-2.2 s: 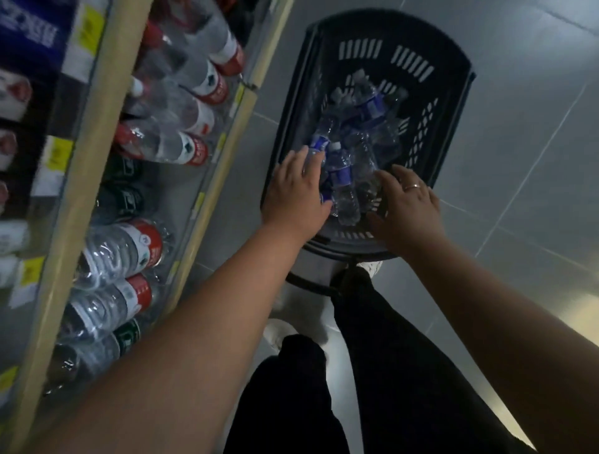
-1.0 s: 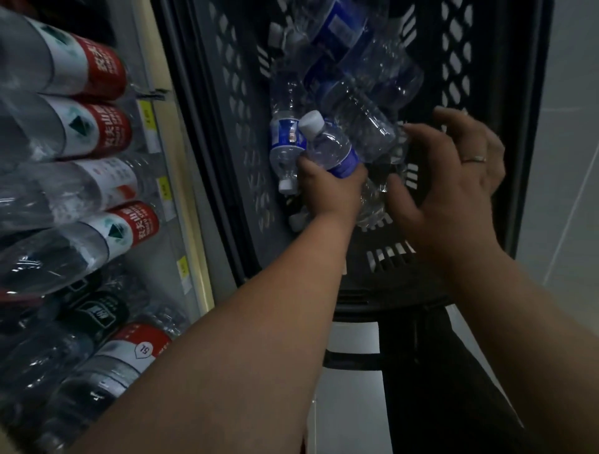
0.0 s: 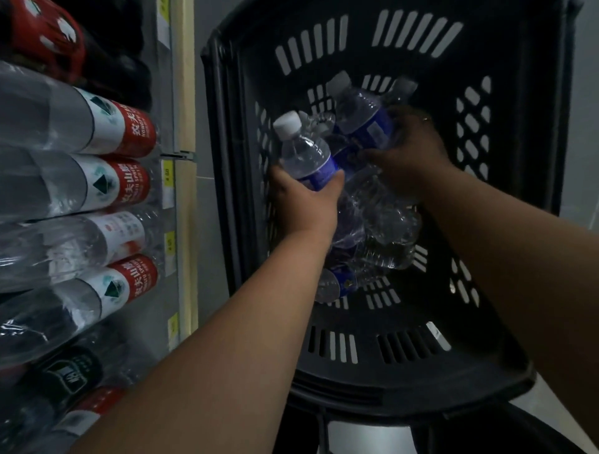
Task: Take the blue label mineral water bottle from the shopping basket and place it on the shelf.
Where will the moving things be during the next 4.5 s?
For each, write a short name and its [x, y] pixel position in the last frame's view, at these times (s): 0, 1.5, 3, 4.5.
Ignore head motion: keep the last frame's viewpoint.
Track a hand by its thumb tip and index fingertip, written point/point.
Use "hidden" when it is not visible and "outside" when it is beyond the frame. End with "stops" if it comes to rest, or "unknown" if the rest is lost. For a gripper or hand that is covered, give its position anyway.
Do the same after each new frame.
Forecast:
blue label water bottle: [321, 180] hidden hidden outside
blue label water bottle: [373, 137] hidden hidden outside

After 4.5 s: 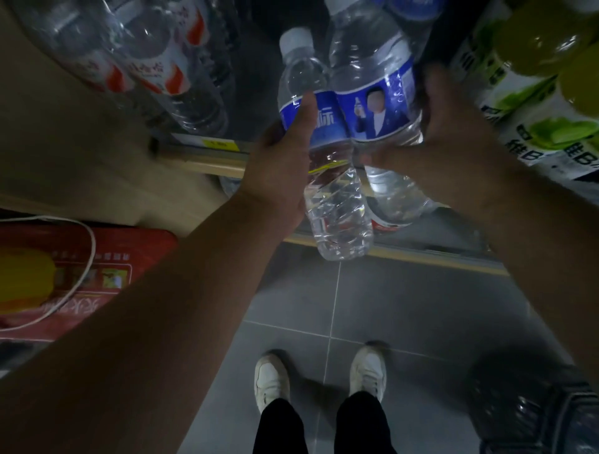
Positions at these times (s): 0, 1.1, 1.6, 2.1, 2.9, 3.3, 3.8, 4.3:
blue label water bottle: [324, 150] [308, 113] [312, 87] [316, 63] [345, 49] [352, 27] outside outside
blue label water bottle: [382, 110] [410, 82] [420, 81] [422, 75] [417, 56] [422, 30] [434, 3] outside
left hand: [315, 102]/[333, 116] [310, 90]/[296, 79] unknown
right hand: [355, 155]/[384, 81] [381, 114]/[429, 68] [381, 117]/[429, 69] [384, 116]/[433, 68] [381, 100]/[414, 73] [385, 91]/[415, 60] [394, 68]/[429, 35] [400, 67]/[418, 54]

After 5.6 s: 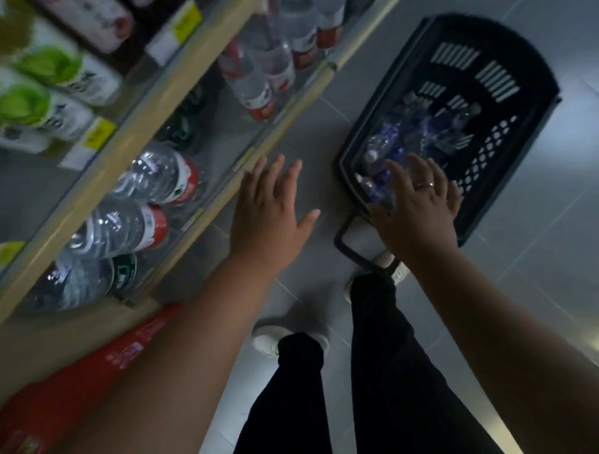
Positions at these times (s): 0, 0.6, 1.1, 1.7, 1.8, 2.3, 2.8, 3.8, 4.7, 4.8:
blue label water bottle: [414, 136] [414, 136] [414, 136] [422, 138] [435, 151] [439, 168] [445, 170] outside hidden hidden
blue label water bottle: hidden [448, 120] [448, 120] [448, 120] [448, 120] [448, 120] [445, 123] outside hidden hidden
left hand: [314, 210]/[290, 170] [441, 141]/[433, 99] [409, 138]/[408, 111] [408, 133]/[406, 107] [407, 134]/[406, 107] [432, 133]/[430, 106] [448, 134]/[439, 114] unknown
right hand: [373, 199]/[391, 154] [462, 147]/[484, 116] [423, 138]/[448, 128] [411, 144]/[437, 135] [419, 152]/[449, 145] [424, 164]/[456, 166] [429, 164]/[459, 170] outside unknown

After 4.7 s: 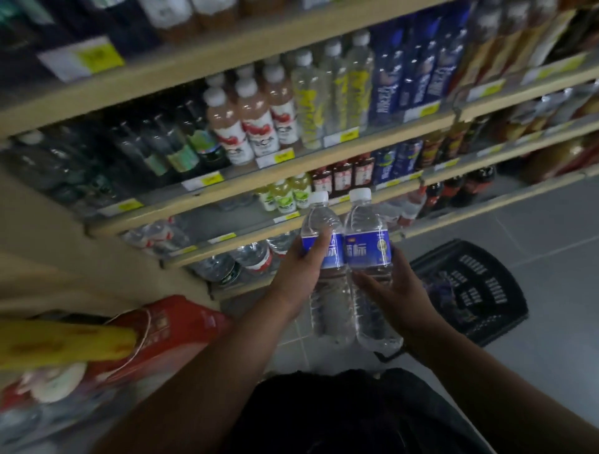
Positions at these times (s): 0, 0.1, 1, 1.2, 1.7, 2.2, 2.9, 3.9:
blue label water bottle: [372, 270] [322, 278] [182, 267] [185, 262] [203, 271] [223, 259] [213, 220] [233, 204]
blue label water bottle: [327, 267] [273, 280] [135, 282] [146, 280] [182, 287] [204, 270] [211, 243] [195, 228]
left hand: [321, 228]/[328, 248] [281, 234]/[291, 251] [136, 254]/[155, 261] [140, 257]/[163, 265] [165, 274]/[189, 280] [201, 258]/[210, 260] [199, 230]/[209, 230] [204, 223]/[198, 223]
right hand: [344, 275]/[358, 245] [304, 280]/[320, 249] [183, 262]/[185, 255] [186, 256]/[186, 251] [205, 269]/[204, 266] [224, 258]/[223, 252] [226, 232]/[214, 206] [233, 217]/[240, 196]

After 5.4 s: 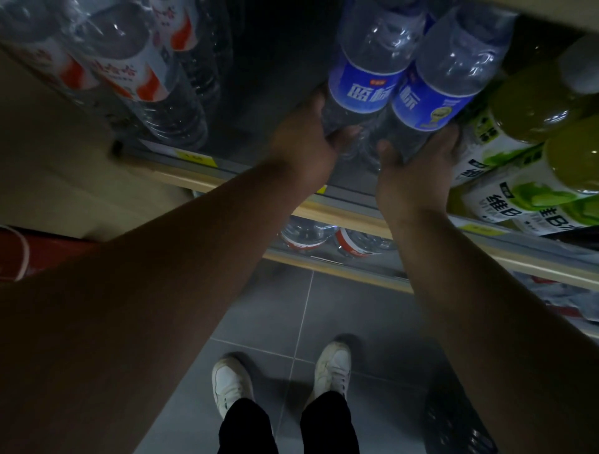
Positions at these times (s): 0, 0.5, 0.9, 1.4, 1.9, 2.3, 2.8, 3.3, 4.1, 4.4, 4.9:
blue label water bottle: [432, 94] [446, 83] [461, 116] stops
blue label water bottle: [365, 82] [381, 73] [376, 94] stops
left hand: [356, 125]/[336, 89] [362, 115]/[344, 72] [355, 141]/[337, 86] [366, 296]/[385, 227] [469, 435]/[517, 384] outside outside outside outside outside/[555, 448] outside/[511, 441]
right hand: [385, 141]/[436, 111] [391, 132]/[445, 103] [391, 161]/[428, 125] [432, 305]/[485, 256] outside outside outside outside [513, 453]/outside outside outside

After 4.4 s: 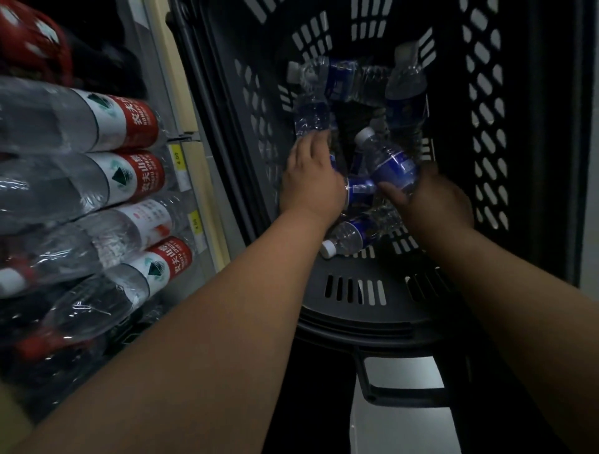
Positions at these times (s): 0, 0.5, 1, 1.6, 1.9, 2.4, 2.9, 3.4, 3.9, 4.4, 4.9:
blue label water bottle: [398, 176] [416, 172] [424, 157] [479, 178] [536, 174] hidden hidden hidden hidden hidden outside
blue label water bottle: [314, 122] [314, 122] [317, 159] [353, 161] [370, 179] hidden hidden hidden hidden outside outside
left hand: [331, 167]/[323, 129] [358, 165]/[349, 143] [355, 187]/[326, 172] [378, 108]/[371, 142] [353, 92]/[363, 129] unknown
right hand: [382, 180]/[415, 169] [406, 166]/[433, 161] [418, 150]/[437, 150] [491, 162]/[495, 162] [568, 133]/[550, 138] unknown

